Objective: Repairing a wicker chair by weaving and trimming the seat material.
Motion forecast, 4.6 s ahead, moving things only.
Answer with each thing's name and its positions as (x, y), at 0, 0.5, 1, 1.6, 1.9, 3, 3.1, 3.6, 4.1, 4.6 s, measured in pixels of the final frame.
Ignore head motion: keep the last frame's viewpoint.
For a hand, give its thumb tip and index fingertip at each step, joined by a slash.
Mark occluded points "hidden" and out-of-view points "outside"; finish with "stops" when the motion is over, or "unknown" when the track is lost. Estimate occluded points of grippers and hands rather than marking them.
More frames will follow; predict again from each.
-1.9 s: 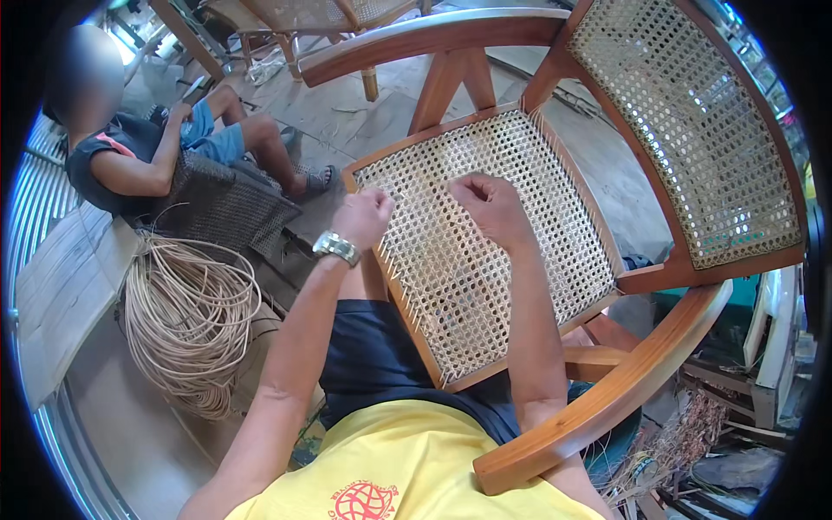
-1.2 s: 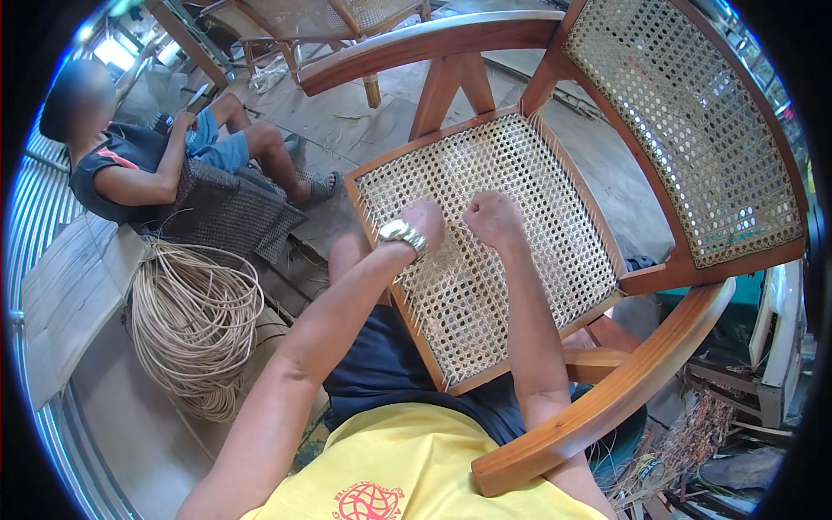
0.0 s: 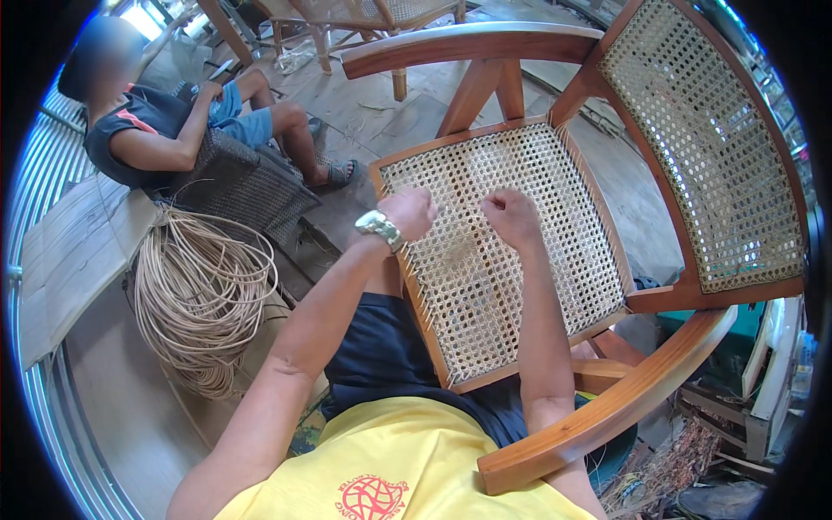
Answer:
thin cane strand: (462, 207) (470, 213) (467, 217) (453, 215) (414, 202) (458, 212) (460, 214) (451, 213) (452, 214) (446, 204)
small metal trimming tool: hidden hidden (452, 219) (445, 216) hidden hidden hidden (434, 219) (437, 219) (431, 227)
left hand: (435, 205)/(422, 208) (444, 220)/(440, 217) (441, 227)/(433, 224) (455, 211)/(432, 227) (360, 183)/(348, 190) (434, 213)/(426, 212) (440, 218)/(430, 218) (435, 214)/(429, 231) (426, 226)/(426, 218) (443, 202)/(438, 218)
right hand: (484, 199)/(485, 203) (487, 205)/(490, 210) (487, 210)/(490, 216) (460, 218)/(461, 219) (471, 214)/(467, 216) (476, 202)/(479, 205) (479, 203)/(481, 207) (458, 204)/(463, 213) (467, 206)/(470, 210) (452, 210)/(462, 211)

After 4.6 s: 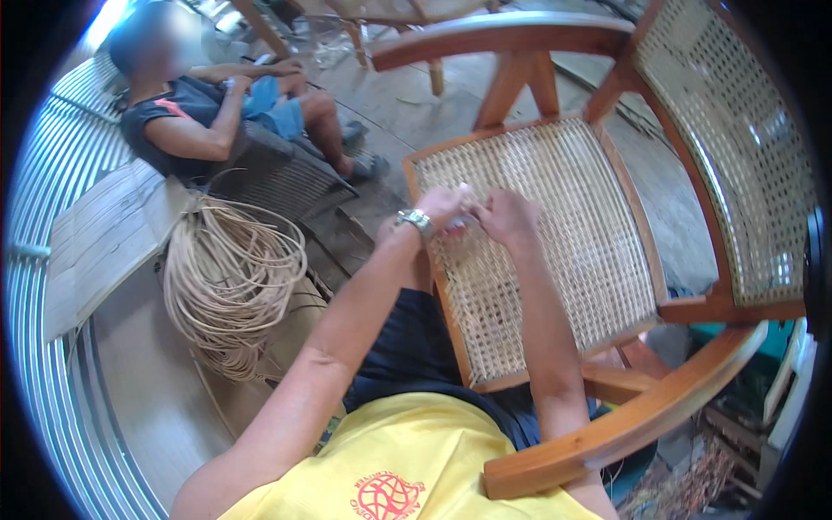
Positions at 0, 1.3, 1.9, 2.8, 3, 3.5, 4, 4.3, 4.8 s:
thin cane strand: (473, 201) (463, 192) (467, 205) (429, 192) (422, 181) (441, 190) (455, 202) stops
left hand: (470, 199)/(465, 215) (434, 196)/(425, 199) (444, 206)/(436, 201) (390, 179)/(374, 185) (389, 165)/(371, 176) (428, 201)/(422, 199) (429, 203)/(427, 196) (443, 204)/(434, 202) (440, 205)/(433, 202)
right hand: (478, 207)/(489, 209) (483, 187)/(484, 192) (481, 199)/(485, 201) (474, 202)/(472, 202) (453, 201)/(457, 198) (457, 185)/(461, 187) (472, 194)/(475, 195) stops

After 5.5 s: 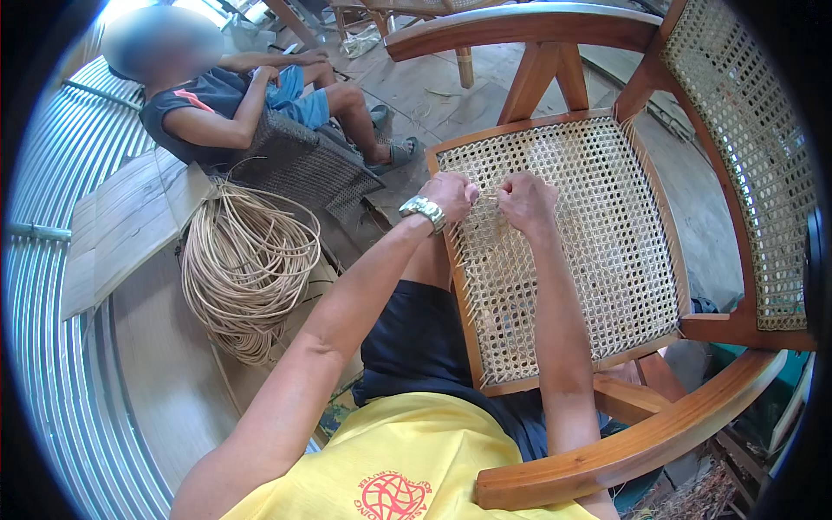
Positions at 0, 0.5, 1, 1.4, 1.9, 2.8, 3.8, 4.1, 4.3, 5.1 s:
thin cane strand: (489, 194) (474, 193) (454, 166) (474, 186) (471, 183) (443, 182) (461, 181) (474, 186) (470, 185) (434, 170)
left hand: (478, 190)/(465, 195) (434, 176)/(419, 179) (441, 162)/(430, 164) (459, 188)/(452, 184) (469, 183)/(455, 187) (417, 183)/(413, 183) (449, 181)/(438, 176) (452, 180)/(443, 174) (457, 183)/(448, 182) (408, 170)/(399, 177)
right hand: (506, 193)/(508, 195) (496, 196)/(494, 197) (469, 171)/(474, 167) (489, 184)/(493, 186) (481, 187)/(487, 187) (466, 189)/(463, 183) (475, 175)/(481, 179) (481, 176)/(488, 179) (477, 177)/(484, 177) (460, 184)/(456, 173)

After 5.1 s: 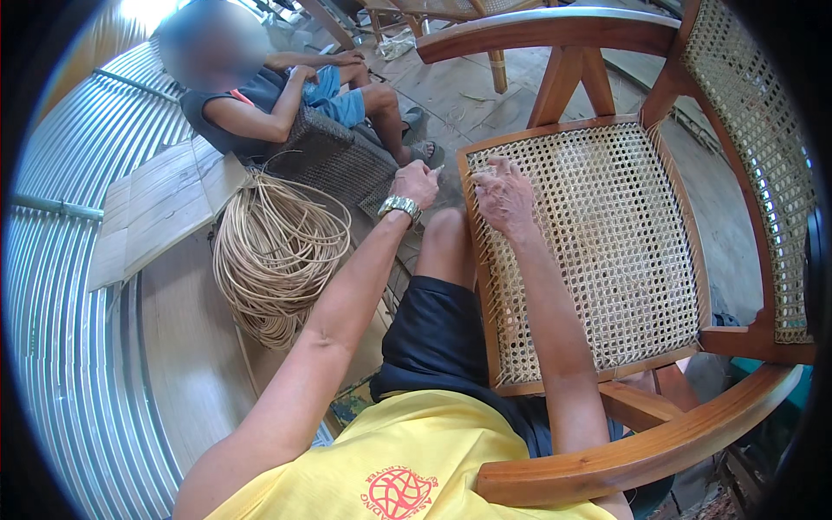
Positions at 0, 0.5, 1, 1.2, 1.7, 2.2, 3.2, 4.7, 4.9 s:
thin cane strand: (458, 170) (468, 169) (481, 176) (479, 178) (485, 175) (484, 175) (483, 177) (480, 182) (475, 178)
left hand: (433, 170)/(424, 176) (457, 178)/(451, 177) (463, 177)/(457, 172) (468, 180)/(461, 175) (475, 178)/(467, 171) (474, 179)/(473, 170) (481, 181)/(462, 188) (456, 176)/(451, 169) (465, 177)/(460, 166)
right hand: (483, 184)/(478, 173) (481, 168)/(483, 170) (492, 176)/(501, 177) (491, 177)/(500, 179) (495, 175)/(496, 175) (489, 174)/(495, 176) (487, 181)/(489, 181) stops

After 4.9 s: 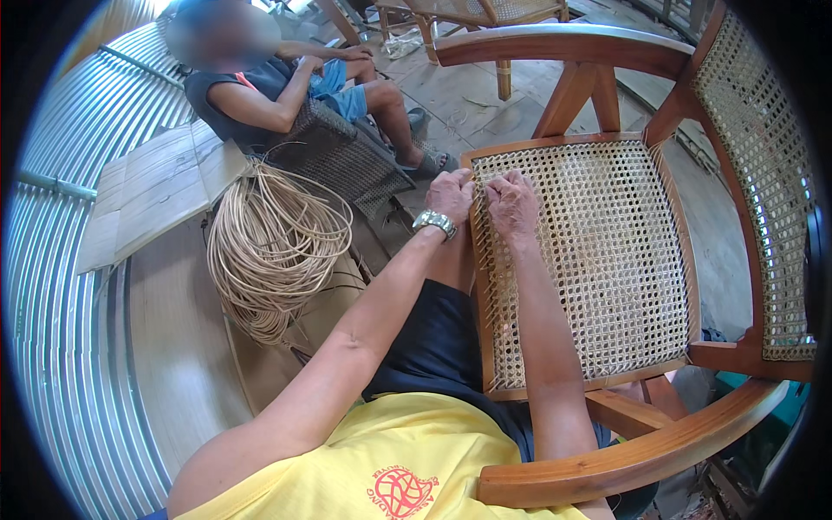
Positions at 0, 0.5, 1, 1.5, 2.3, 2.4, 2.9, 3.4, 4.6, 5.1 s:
wooden armchair with woven cane seat: (625, 255) (626, 256) (622, 257) (613, 251) (603, 227) (602, 225) (597, 222) (608, 232) (602, 221) (615, 233)
small metal trimming tool: hidden hidden hidden hidden (474, 190) (474, 200) (470, 193) (471, 194) (470, 190) (477, 170)
left hand: (469, 182)/(464, 170) (478, 180)/(472, 177) (464, 163)/(458, 171) (467, 173)/(464, 176) (476, 188)/(472, 182) (474, 199)/(473, 191) (470, 194)/(466, 186) (469, 198)/(464, 189) (469, 185)/(466, 180) (486, 163)/(480, 169)
right hand: (488, 188)/(490, 188) (492, 189)/(494, 189) (506, 232)/(506, 224) (632, 494)/(632, 481) (511, 182)/(510, 174) (501, 180)/(500, 169) (484, 175)/(486, 172) (481, 180)/(484, 177) (481, 169)/(500, 171) (486, 176)/(497, 183)

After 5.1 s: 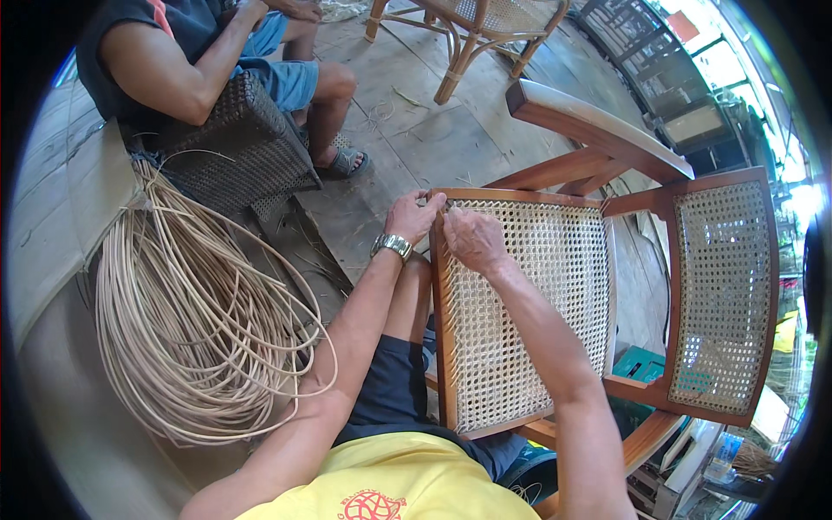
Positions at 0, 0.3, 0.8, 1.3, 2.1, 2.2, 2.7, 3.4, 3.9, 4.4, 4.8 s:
wooden armchair with woven cane seat: (569, 302) (564, 299) (564, 304) (567, 304) (565, 300) (562, 303) (549, 312) (514, 282) (515, 247) (505, 234) (519, 278)
small metal trimming tool: (424, 200) (420, 199) (418, 199) (423, 197) (412, 198) (413, 201) hidden hidden outside hidden hidden
left hand: (441, 198)/(424, 196) (439, 198)/(423, 200) (442, 197)/(424, 193) (445, 196)/(426, 194) (434, 195)/(414, 192) (436, 199)/(417, 193) (444, 223)/(425, 206) (381, 188)/(382, 185) (381, 158)/(383, 176) (355, 176)/(360, 175) (386, 220)/(376, 224)
right hand: (444, 218)/(453, 226) (444, 220)/(452, 227) (531, 206)/(529, 207) (535, 198)/(536, 204) (519, 194)/(520, 195) (519, 194)/(522, 194) (467, 197)/(491, 196) (452, 484)/(445, 468) outside outside outside

